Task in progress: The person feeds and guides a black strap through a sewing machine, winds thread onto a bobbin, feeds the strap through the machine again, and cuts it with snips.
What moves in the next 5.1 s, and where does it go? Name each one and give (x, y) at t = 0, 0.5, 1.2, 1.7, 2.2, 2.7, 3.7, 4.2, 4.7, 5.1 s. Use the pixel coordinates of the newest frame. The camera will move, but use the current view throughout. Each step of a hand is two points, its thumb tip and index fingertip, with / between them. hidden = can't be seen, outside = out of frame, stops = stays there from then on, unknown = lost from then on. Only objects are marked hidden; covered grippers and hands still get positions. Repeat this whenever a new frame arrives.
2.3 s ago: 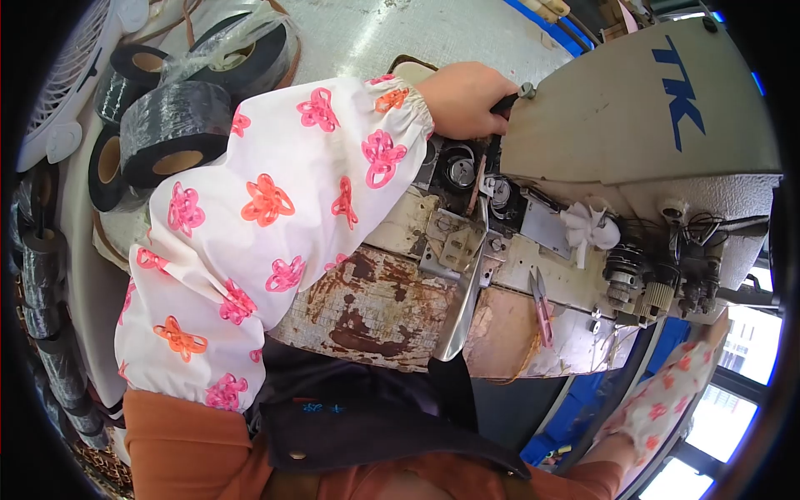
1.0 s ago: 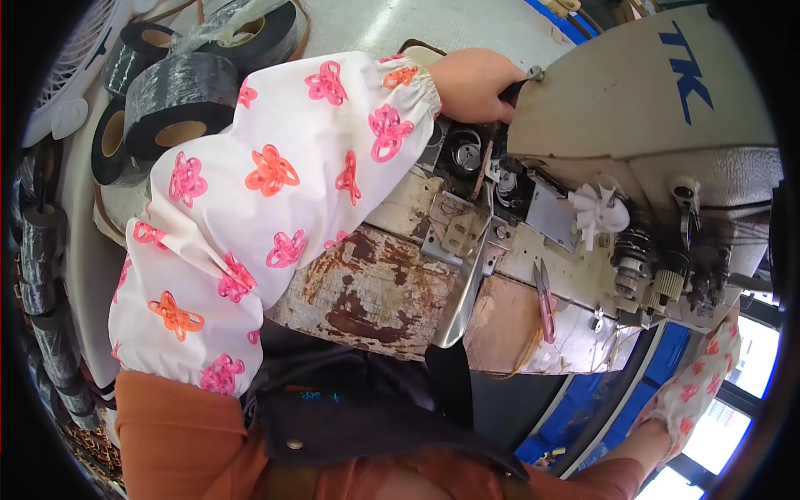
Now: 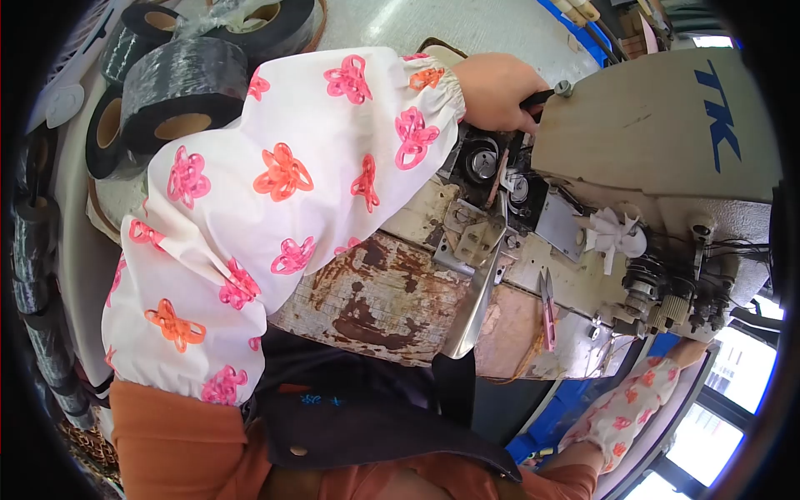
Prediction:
black strap: (454, 381) (462, 390) (460, 390) (472, 198) (470, 200) (532, 115) (445, 373) stops
left hand: (530, 131)/(522, 112) (529, 101)/(525, 89) (536, 55)/(519, 53) (411, 264)/(431, 253) (401, 275)/(415, 260) (542, 42)/(538, 44) (522, 127)/(522, 115) (531, 127)/(528, 114) (524, 129)/(522, 118) (527, 125)/(532, 115)

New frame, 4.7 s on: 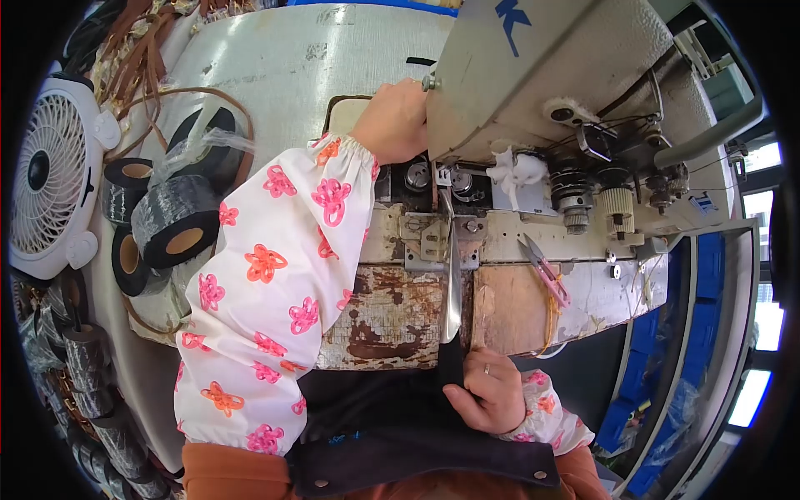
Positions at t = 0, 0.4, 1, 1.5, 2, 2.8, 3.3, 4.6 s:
black strap: (451, 361) (450, 362) (448, 348) (470, 355) (487, 348) (455, 350) (450, 346) hidden
small cream ribbed tension knob: (655, 246) (655, 246) (655, 246) (630, 215) (622, 217) (619, 223) hidden hidden
left hand: (440, 128)/(436, 119) (442, 123)/(443, 112) (442, 128)/(446, 106) (430, 130)/(434, 101) (445, 134)/(440, 119) (442, 125)/(447, 108) (449, 133)/(446, 112) unknown
right hand: (441, 390)/(469, 394) (440, 394)/(468, 397) (523, 334)/(540, 316) (634, 212)/(608, 245) (642, 215)/(613, 237) (633, 216)/(604, 232) (605, 229)/(647, 218) (593, 199)/(626, 216)

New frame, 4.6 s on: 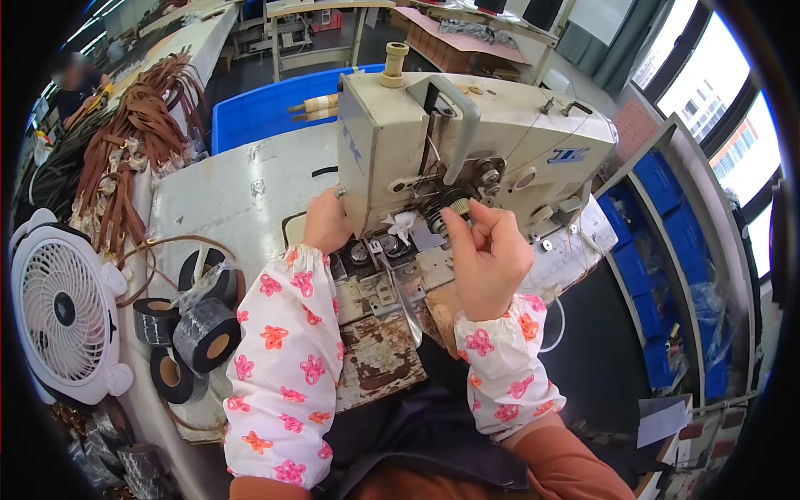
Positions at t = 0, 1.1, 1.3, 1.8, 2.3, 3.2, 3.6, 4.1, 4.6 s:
right hand: (447, 214)/(471, 210) (470, 417)/(483, 406) (473, 417)/(491, 405) (470, 421)/(495, 406) (454, 401)/(486, 390) (444, 378)/(450, 386) (451, 391)/(458, 399) (443, 384)/(454, 394) (445, 382)/(449, 392)

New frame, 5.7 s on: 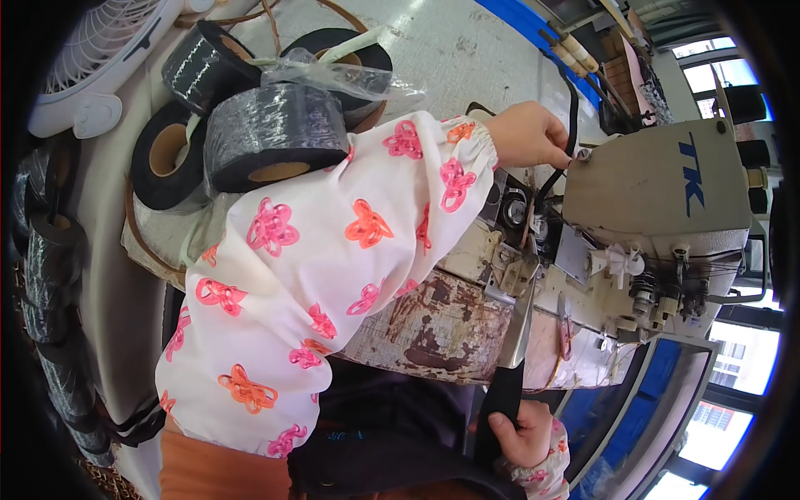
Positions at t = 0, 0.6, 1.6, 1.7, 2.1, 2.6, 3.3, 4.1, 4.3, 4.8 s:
black strap: (502, 392) (483, 194) (483, 276) (484, 277) (480, 284) (468, 296) (445, 313) (421, 315) (440, 316) (443, 312)
left hand: (569, 165)/(560, 154) (487, 250)/(498, 246) (434, 324)/(446, 324) (430, 332)/(445, 330) (414, 361)/(412, 347) (393, 392)/(389, 375) (343, 429)/(341, 411) (295, 433)/(296, 418) (306, 430)/(294, 390) (503, 214)/(525, 188)
right hand: (488, 415)/(480, 421) (476, 428)/(490, 435) (484, 415)/(488, 422) (485, 415)/(488, 419) (487, 412)/(487, 414) (487, 410)/(489, 415) (485, 406)/(499, 418) (492, 399)/(484, 407) (487, 404)/(486, 408) (482, 409)/(487, 414)

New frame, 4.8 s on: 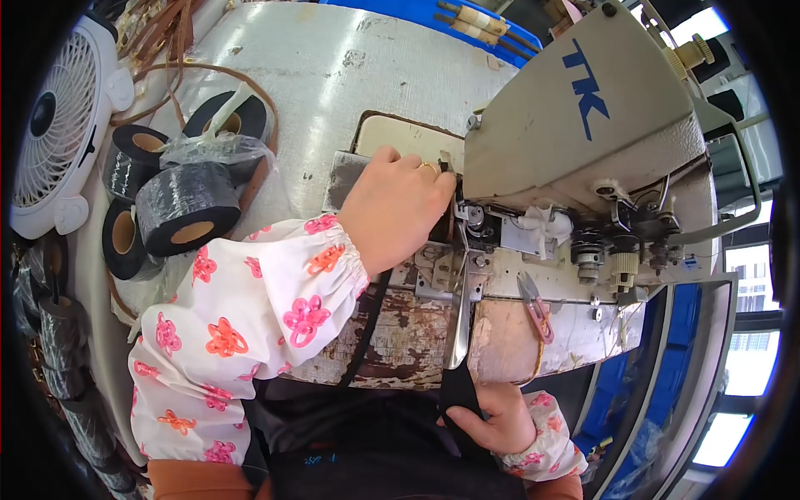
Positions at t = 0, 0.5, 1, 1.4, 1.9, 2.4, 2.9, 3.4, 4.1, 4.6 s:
black strap: (371, 322) (441, 225) (422, 246) (407, 269) (391, 290) (327, 338) (298, 332) (294, 336) (346, 266) (350, 303)
left hand: (417, 211)/(433, 178) (401, 257)/(412, 238) (382, 301)/(378, 292) (359, 328)/(361, 312) (328, 359)/(345, 335) (426, 210)/(428, 188) (396, 207)/(414, 195) (393, 209)/(408, 194) (457, 162)/(453, 160) (451, 132)/(455, 127)
right hand: (442, 413)/(453, 417) (444, 409)/(450, 412) (444, 406)/(448, 410) (442, 403)/(449, 408) (444, 401)/(458, 408) (442, 400)/(448, 405) (441, 398)/(444, 399) (438, 401)/(454, 397) (445, 413)/(446, 413) (441, 418)/(455, 424)

